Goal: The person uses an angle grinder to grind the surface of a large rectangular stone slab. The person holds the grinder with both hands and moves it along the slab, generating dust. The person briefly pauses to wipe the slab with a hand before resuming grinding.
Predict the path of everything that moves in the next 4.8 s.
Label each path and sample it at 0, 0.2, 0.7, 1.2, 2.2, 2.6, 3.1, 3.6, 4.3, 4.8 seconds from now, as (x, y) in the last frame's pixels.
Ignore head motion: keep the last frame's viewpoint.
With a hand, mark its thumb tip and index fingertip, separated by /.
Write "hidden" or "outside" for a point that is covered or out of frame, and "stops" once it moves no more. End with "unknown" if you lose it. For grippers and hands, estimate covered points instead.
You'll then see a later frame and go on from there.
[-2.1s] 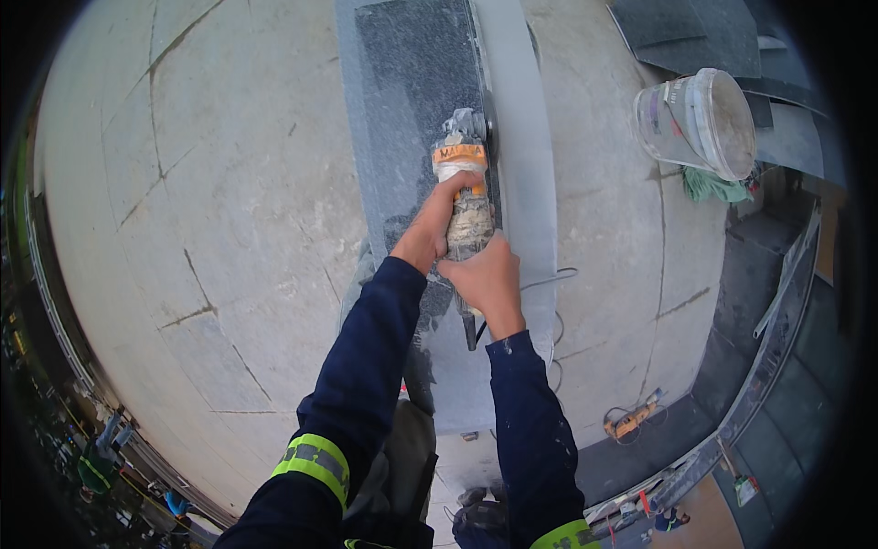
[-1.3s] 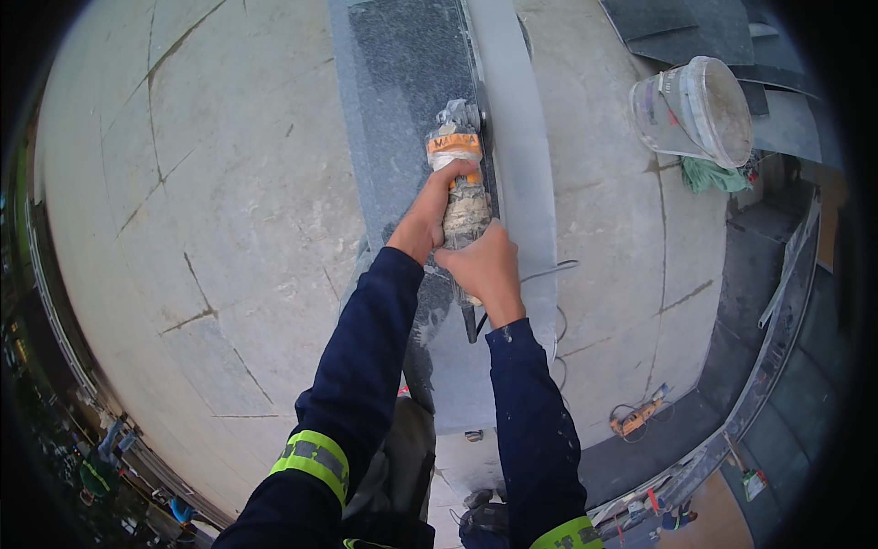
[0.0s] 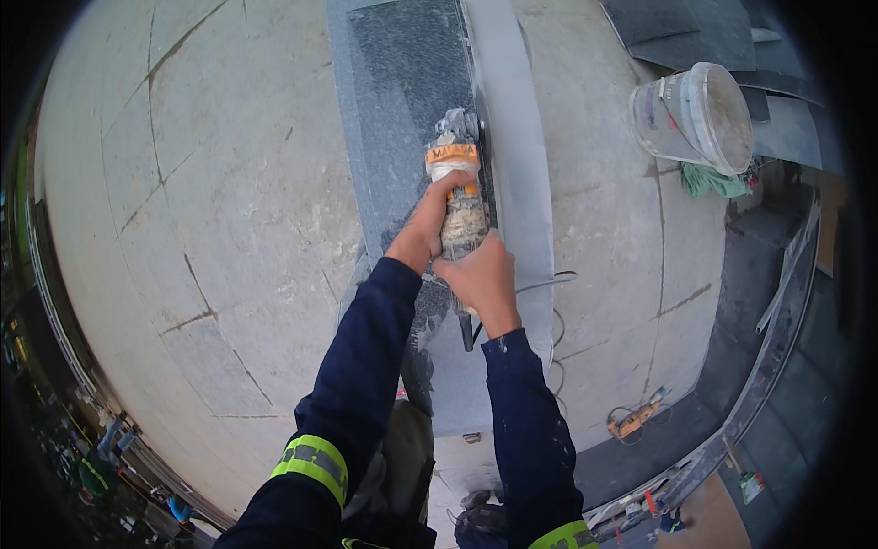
orange and gray angle grinder: (461, 207) (463, 197) (465, 209) (465, 221) (467, 241) (466, 205) (464, 218) (467, 225) (471, 246) (467, 205)
left hand: (475, 179)/(480, 185) (475, 168)/(479, 176) (473, 176)/(481, 187) (475, 189)/(480, 196) (476, 207)/(483, 214) (474, 172)/(481, 181) (476, 187)/(481, 193) (477, 194)/(483, 200) (479, 215)/(485, 221) (476, 179)/(481, 185)
right hand: (444, 266)/(477, 250) (443, 255)/(478, 240) (444, 264)/(477, 247) (446, 275)/(478, 260) (447, 294)/(480, 276) (445, 260)/(478, 245) (445, 273)/(478, 257) (449, 280)/(478, 265) (450, 301)/(482, 283) unknown

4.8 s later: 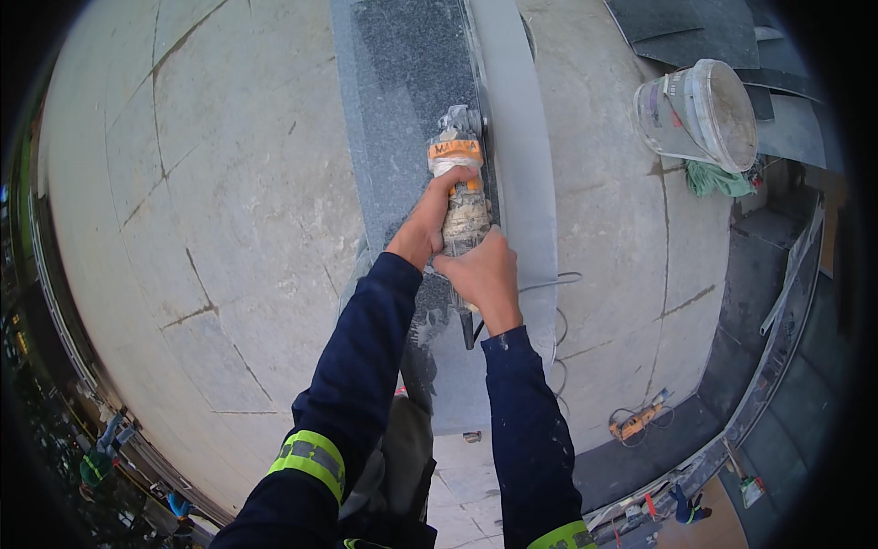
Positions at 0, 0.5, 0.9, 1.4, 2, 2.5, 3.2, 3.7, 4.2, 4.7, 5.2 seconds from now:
orange and gray angle grinder: (465, 202) (469, 230) (464, 212) (468, 239) (470, 255) (468, 217) (467, 211) (471, 245) (470, 261) (465, 215) (471, 244)
left hand: (475, 174)/(480, 182) (478, 198)/(484, 206) (475, 179)/(481, 191) (478, 207)/(485, 214) (479, 224)/(486, 229) (479, 188)/(483, 195) (477, 177)/(482, 188) (482, 217)/(486, 221) (481, 232)/(485, 237) (476, 183)/(483, 194) (480, 215)/(485, 219)

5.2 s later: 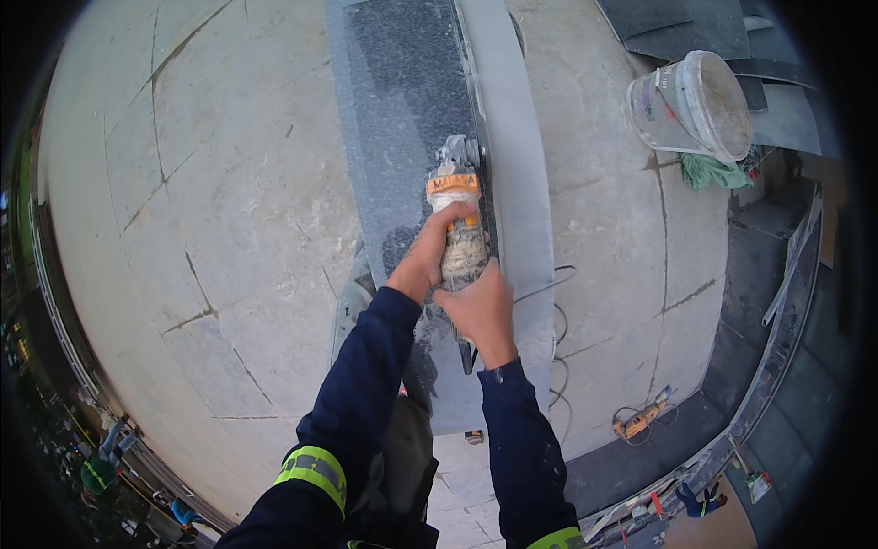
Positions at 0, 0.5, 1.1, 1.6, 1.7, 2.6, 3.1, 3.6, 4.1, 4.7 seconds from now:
orange and gray angle grinder: (462, 235) (460, 226) (461, 249) (462, 254) (463, 237) (458, 214) (462, 247) (462, 264) (456, 217) (462, 254)
left hand: (470, 205)/(476, 210) (470, 196)/(475, 202) (469, 219)/(476, 226) (470, 224)/(478, 231) (469, 207)/(477, 214) (465, 181)/(473, 192) (471, 219)/(475, 224) (469, 236)/(476, 243) (465, 187)/(474, 197) (468, 224)/(476, 231)
right hand: (440, 290)/(474, 272) (440, 283)/(472, 267) (442, 306)/(476, 288) (442, 308)/(475, 291) (442, 292)/(474, 275) (441, 270)/(472, 255) (443, 302)/(474, 284) (442, 318)/(475, 300) (440, 276)/(472, 261) (442, 307)/(473, 290)

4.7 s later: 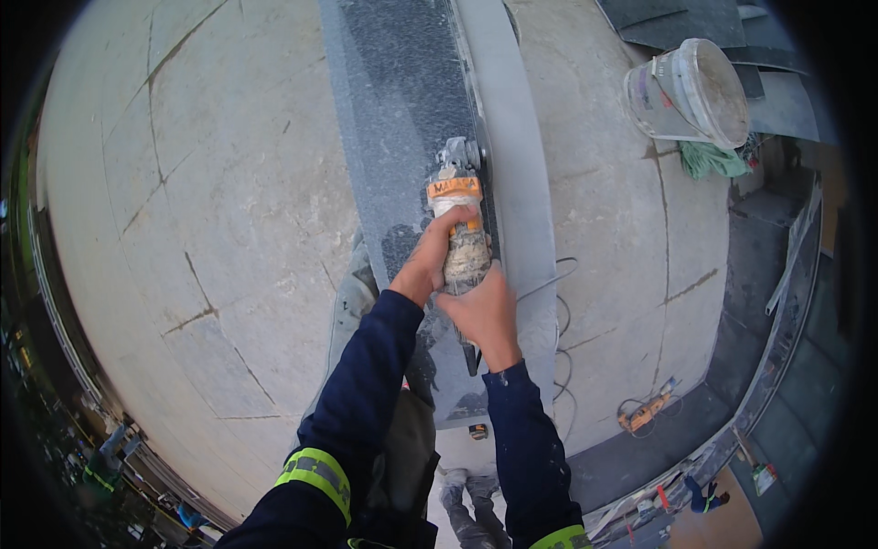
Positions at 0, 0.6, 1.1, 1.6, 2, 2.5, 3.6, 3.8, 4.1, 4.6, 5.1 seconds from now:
orange and gray angle grinder: (465, 239) (462, 237) (465, 248) (462, 229) (461, 230) (459, 205) (466, 257) (466, 260) (463, 216) (464, 255) (460, 217)
left hand: (471, 208)/(479, 216) (472, 205)/(478, 213) (473, 219)/(479, 225) (470, 197)/(478, 207) (471, 202)/(476, 208) (470, 177)/(476, 186) (472, 227)/(479, 236) (473, 230)/(480, 238) (468, 184)/(476, 196) (470, 224)/(478, 233) (469, 186)/(474, 195)
right hand: (446, 293)/(477, 276) (445, 291)/(477, 274) (448, 303)/(480, 285) (445, 285)/(478, 268) (442, 288)/(476, 270) (443, 265)/(475, 251) (446, 312)/(480, 293) (446, 313)/(480, 296) (443, 274)/(476, 260) (444, 308)/(478, 290) (441, 273)/(474, 258)

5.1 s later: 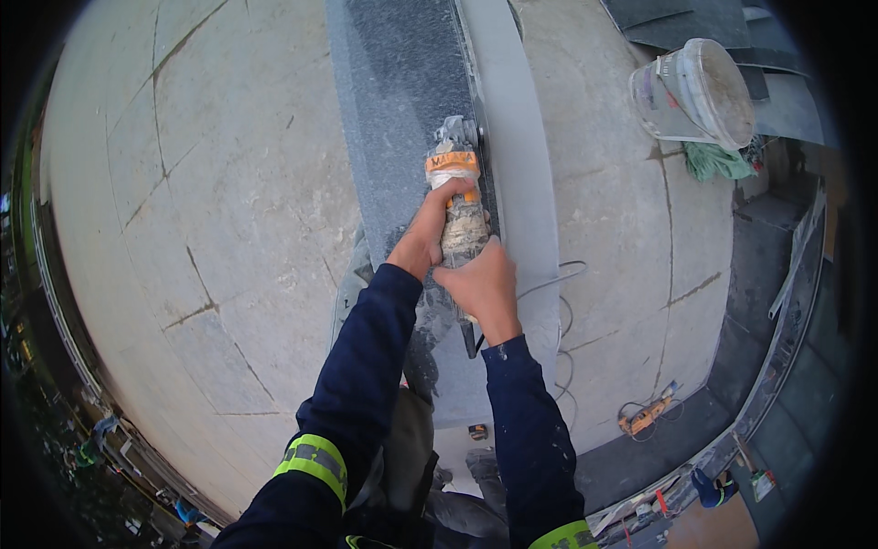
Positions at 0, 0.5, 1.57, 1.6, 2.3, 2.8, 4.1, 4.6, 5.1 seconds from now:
orange and gray angle grinder: (462, 214) (467, 251) (464, 226) (465, 229) (465, 220) (468, 248) (415, 197) (411, 265) (403, 352)
left hand: (472, 182)/(477, 192) (476, 223)/(482, 228) (474, 199)/(480, 206) (474, 199)/(480, 206) (475, 192)/(480, 202) (477, 218)/(482, 225) (406, 172)/(433, 179) (415, 249)/(428, 251) (392, 322)/(415, 312)
right hand: (443, 271)/(477, 255) (448, 306)/(482, 290) (445, 286)/(480, 270) (445, 286)/(479, 270) (445, 278)/(480, 263) (447, 301)/(482, 285) (414, 286)/(457, 248) (402, 345)/(450, 314) (472, 447)/(480, 435)

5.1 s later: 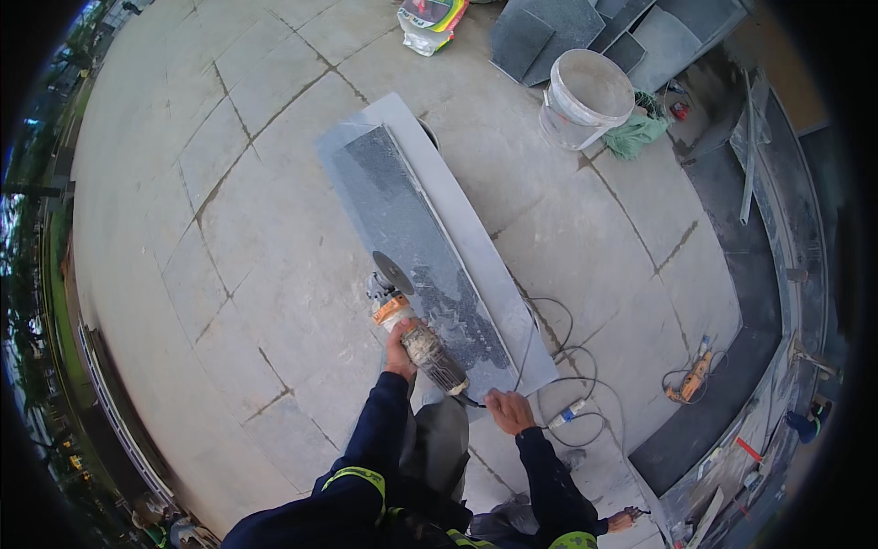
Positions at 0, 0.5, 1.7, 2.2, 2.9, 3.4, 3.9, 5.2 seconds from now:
orange and gray angle grinder: (414, 338) (336, 309) (318, 261) (315, 253) (311, 265) (305, 270) (307, 270) (376, 286)
left hand: (402, 319)/(416, 317) (320, 294)/(335, 288) (298, 245)/(313, 240) (295, 242)/(310, 237) (293, 255)/(307, 251) (288, 260)/(303, 254) (289, 261)/(303, 252) (355, 270)/(369, 261)
right hand: (484, 403)/(492, 399) (578, 478)/(584, 477) (568, 374)/(575, 365) (471, 241)/(484, 229) (406, 201)/(413, 178) (394, 144)/(392, 132) (395, 146)/(393, 136) (516, 311)/(518, 307)

